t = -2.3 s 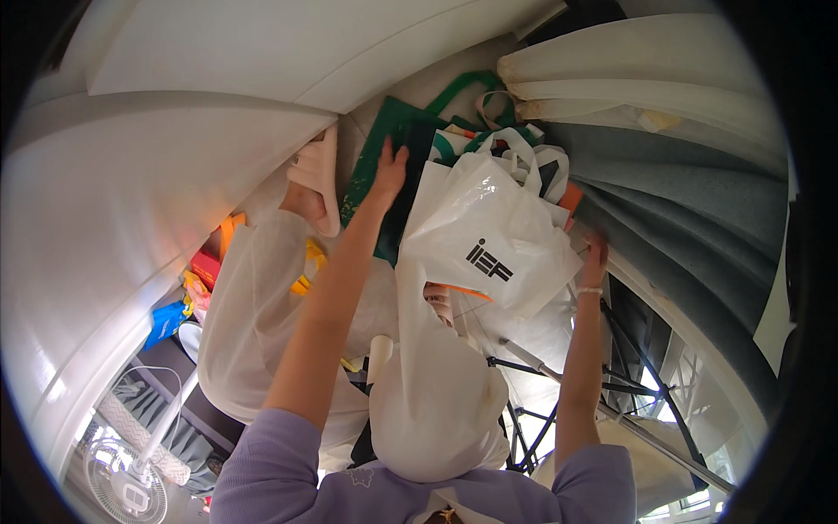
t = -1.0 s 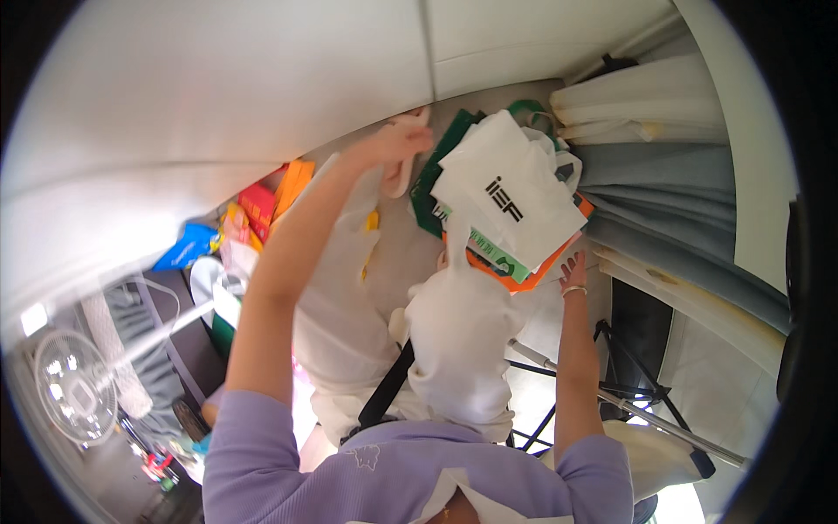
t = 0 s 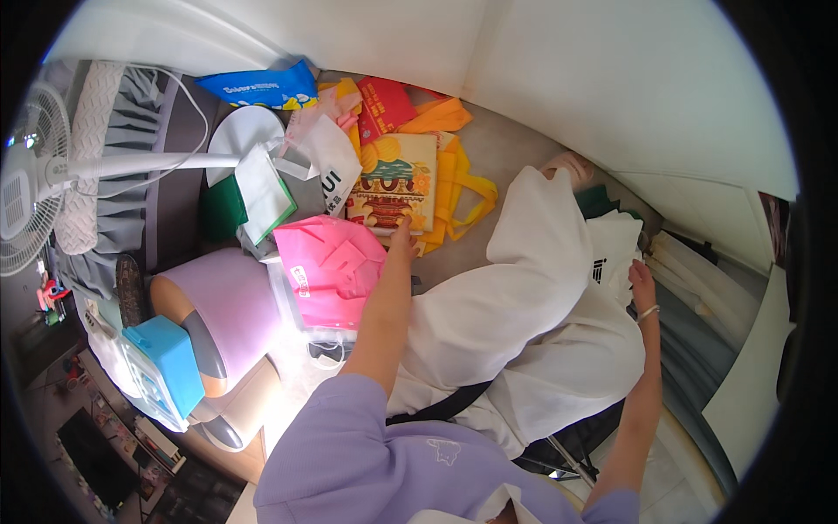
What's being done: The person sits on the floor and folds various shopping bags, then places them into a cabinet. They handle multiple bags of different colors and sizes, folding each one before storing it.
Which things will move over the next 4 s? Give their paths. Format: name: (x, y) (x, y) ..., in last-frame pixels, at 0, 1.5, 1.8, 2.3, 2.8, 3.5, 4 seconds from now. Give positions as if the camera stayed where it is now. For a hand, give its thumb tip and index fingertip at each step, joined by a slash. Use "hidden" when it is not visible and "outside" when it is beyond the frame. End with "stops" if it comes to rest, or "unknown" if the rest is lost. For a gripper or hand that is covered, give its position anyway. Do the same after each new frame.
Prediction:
white plastic bag with black lettering: (333, 168) (272, 320) (254, 393) (254, 393) (254, 393) hidden hidden
bright pink bag: (330, 269) (330, 269) (335, 271) (303, 337) stops
translucent white plastic box: (285, 295) (285, 295) (285, 295) (285, 295) (301, 290) (292, 287) (299, 276)
left hand: (410, 217)/(408, 229) (237, 300)/(229, 287) (368, 256)/(359, 228) (342, 338)/(330, 325) (349, 312)/(352, 303) (376, 293)/(372, 284) (336, 222)/(334, 209)
right hand: (630, 269)/(632, 261) (574, 196)/(562, 181) (588, 200)/(577, 187) (595, 210)/(586, 196) (606, 214)/(597, 202) (607, 212)/(598, 199) (625, 222)/(617, 209)

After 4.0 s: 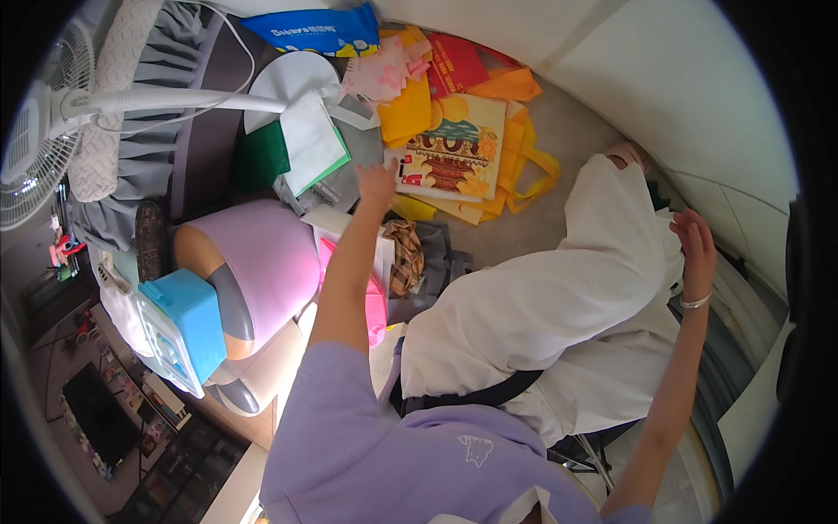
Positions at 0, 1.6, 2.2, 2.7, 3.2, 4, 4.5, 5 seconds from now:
gray SpiderKing bag: (356, 155) (706, 241) (749, 341) (671, 300) (651, 274) (647, 273) (646, 276) (635, 276)
left hand: (392, 178)/(391, 165) (609, 226)/(612, 209) (735, 276)/(734, 259) (634, 218)/(642, 199) (616, 219)/(632, 207) (614, 224)/(636, 225) (616, 230)/(639, 219) (610, 224)/(619, 211)
right hand: (693, 225)/(686, 210) (706, 304)/(715, 274) (729, 350)/(738, 338) (654, 322)/(655, 318) (618, 286)/(613, 280) (609, 301)/(601, 299) (608, 305)/(600, 301) (596, 307)/(593, 301)

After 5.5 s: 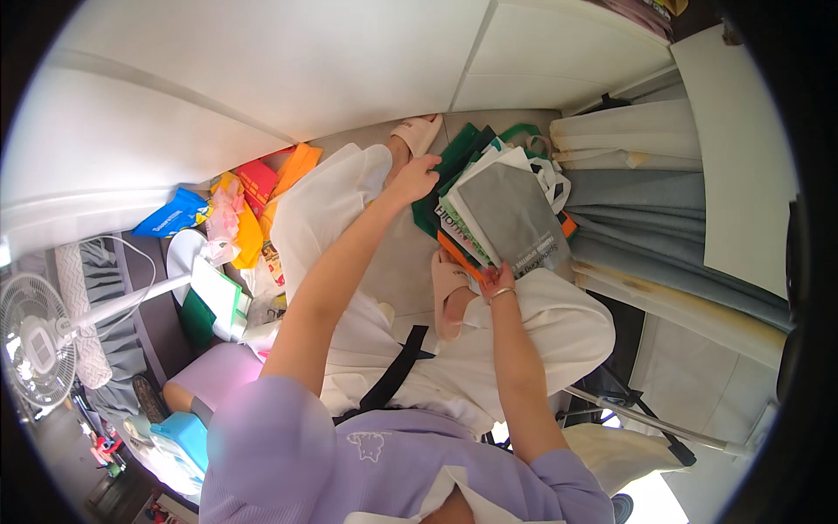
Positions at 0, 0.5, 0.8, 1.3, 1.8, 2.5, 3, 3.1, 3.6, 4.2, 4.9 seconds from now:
white iiEF bag: (253, 286) (253, 286) (253, 286) (253, 277) (225, 256) (243, 248) (255, 188) (256, 182) (394, 208) (622, 184) (599, 177)
cream Lay's tote with orange handles: (272, 266) (272, 266) (272, 266) (264, 226) (221, 209) (298, 250) (298, 250) (298, 250) hidden hidden hidden
left hand: (433, 175)/(437, 161) (207, 204)/(213, 197) (292, 259)/(291, 267) (308, 247)/(314, 246) (294, 240)/(293, 234) (264, 282)/(270, 269) (204, 228)/(199, 217) (198, 229)/(192, 215) (244, 187)/(260, 193) (469, 186)/(467, 194) (487, 203)/(477, 207)
right hand: (505, 260)/(496, 264) (508, 209)/(501, 209) (403, 116)/(397, 116) (311, 168)/(310, 173) (313, 199)/(319, 205) (329, 222)/(320, 203) (377, 189)/(414, 137) (388, 194)/(413, 157) (527, 196)/(526, 198) (594, 254)/(588, 245) (578, 254)/(572, 250)

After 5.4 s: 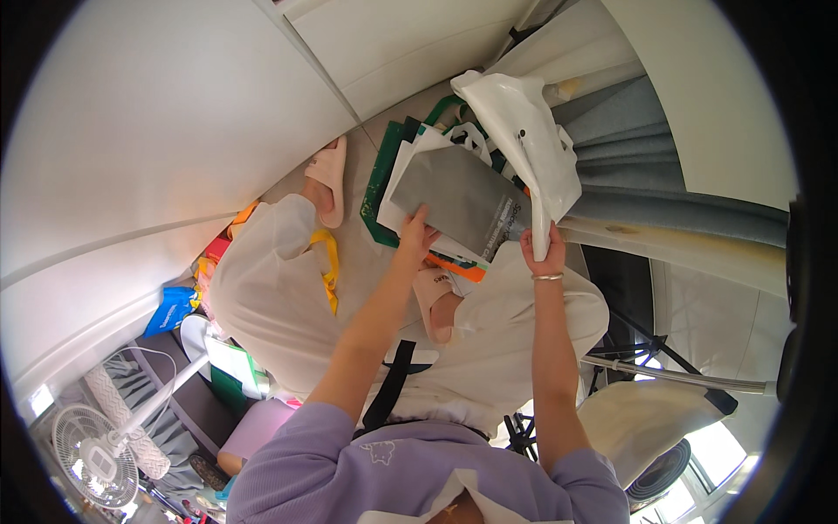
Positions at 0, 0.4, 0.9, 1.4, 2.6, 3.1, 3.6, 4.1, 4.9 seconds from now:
gray SpiderKing bag: (461, 199) (468, 203) (444, 185) (398, 98) (477, 194) (449, 199) (477, 193) (431, 183) (431, 183)
white iiEF bag: (526, 141) (538, 134) (529, 144) (460, 209) (439, 245) (439, 245) (439, 245) (439, 245) hidden
yellow tote with white lettering: (287, 302) (287, 302) (287, 302) (287, 302) (287, 302) (287, 302) (287, 302) (287, 302) (305, 296)
left hand: (427, 207)/(428, 207) (429, 211)/(433, 224) (406, 192)/(413, 194) (322, 144)/(338, 135) (433, 198)/(403, 186) (395, 204)/(370, 187) (368, 171)/(358, 155) (269, 284)/(276, 283) (303, 311)/(308, 312)
right hand: (553, 220)/(544, 214) (563, 215)/(554, 207) (563, 214)/(551, 207) (511, 231)/(515, 225) (521, 238)/(522, 243) (497, 237)/(502, 234) (524, 224)/(538, 221) (430, 160)/(434, 139) (241, 264)/(236, 251)

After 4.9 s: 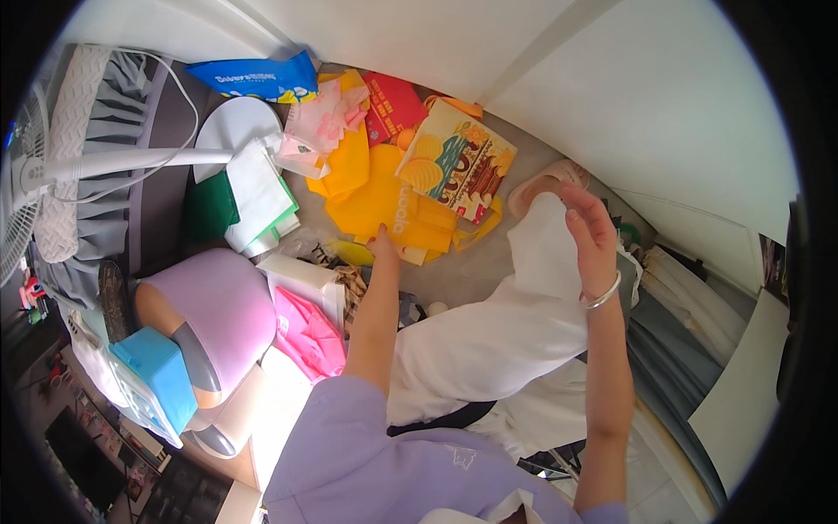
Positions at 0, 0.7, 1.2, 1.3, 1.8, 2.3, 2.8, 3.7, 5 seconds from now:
cream Lay's tote with orange handles: (456, 160) (456, 160) (456, 160) (459, 161) (469, 181) (476, 183) (503, 196) (596, 250) (478, 251)
yellow tote with white lettering: (390, 207) (406, 151) (558, 151) (561, 144) (542, 151) (549, 186) (555, 178) stops
yellow Guizhou gift bag: (403, 253) (403, 253) (403, 253) (403, 253) (410, 231) (432, 239) (447, 270) (411, 248) (476, 258)
left hand: (381, 220)/(379, 222) (425, 186)/(432, 168) (416, 201)/(392, 186) (419, 181)/(393, 170) (420, 199)/(404, 197) (414, 189)/(402, 185) (427, 213)/(424, 200) (370, 225)/(385, 222) (435, 250)/(445, 245)
right hand: (570, 215)/(568, 195) (489, 218)/(488, 178) (589, 234)/(589, 226) (589, 231)/(589, 225) (605, 227)/(606, 197) (588, 237)/(591, 216) (465, 253)/(478, 208) (633, 255)/(623, 230) (541, 258)/(540, 246)

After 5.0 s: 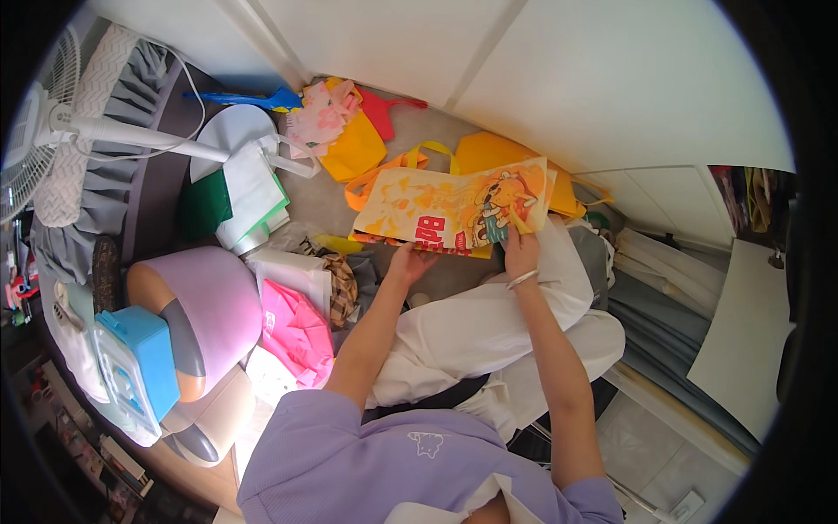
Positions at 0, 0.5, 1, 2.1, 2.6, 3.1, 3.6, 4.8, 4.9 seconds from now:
cream Lay's tote with orange handles: (452, 210) (410, 178) (405, 195) (438, 163) (710, 279) (696, 352) (670, 343) (614, 366) (594, 373)
yellow Guizhou gift bag: (452, 225) (477, 219) (466, 234) (431, 269) (650, 249) (622, 277) (567, 271) (580, 282) (579, 281)
left hand: (414, 236)/(423, 232) (416, 217)/(414, 207) (399, 222)/(400, 213) (413, 192)/(413, 176) (595, 137)/(602, 140) (610, 276)/(608, 272) (543, 284)/(541, 294) (560, 238)/(556, 220) (558, 242)/(554, 221)
right hand: (511, 225)/(509, 215) (424, 226)/(426, 198) (443, 234)/(436, 197) (447, 225)/(446, 203) (731, 366)/(740, 350) (700, 398)/(704, 390) (677, 378)/(682, 371) (617, 398)/(620, 393) (596, 404)/(601, 398)

